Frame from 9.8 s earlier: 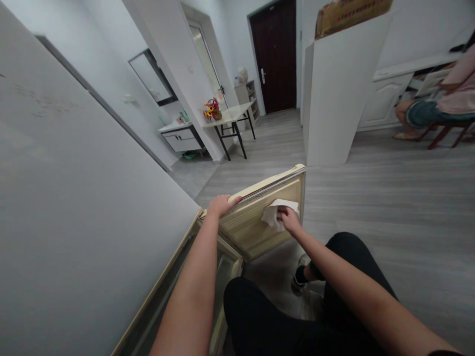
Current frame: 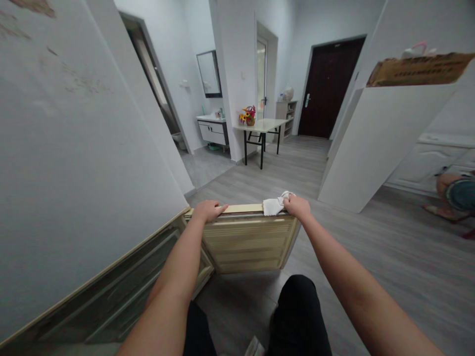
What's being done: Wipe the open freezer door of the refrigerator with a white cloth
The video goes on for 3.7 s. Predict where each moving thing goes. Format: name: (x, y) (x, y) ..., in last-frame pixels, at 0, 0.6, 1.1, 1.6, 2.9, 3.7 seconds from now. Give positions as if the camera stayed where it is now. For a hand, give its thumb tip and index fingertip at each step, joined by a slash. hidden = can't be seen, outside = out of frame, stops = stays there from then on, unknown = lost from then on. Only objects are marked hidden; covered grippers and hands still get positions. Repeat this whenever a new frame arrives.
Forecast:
white cloth: (276, 205) (275, 200) (279, 215) (268, 271) (264, 274) (263, 279)
cream freezer door: (246, 238) (245, 236) (250, 253) (241, 317) (241, 317) (236, 315)
left hand: (227, 206)/(219, 213) (223, 205)/(218, 206) (233, 253)/(230, 245) outside outside outside/(275, 322)
right hand: (286, 200)/(287, 202) (284, 195)/(286, 196) (288, 212)/(293, 213) (269, 282)/(282, 280) (266, 297)/(278, 280) (264, 302)/(276, 286)

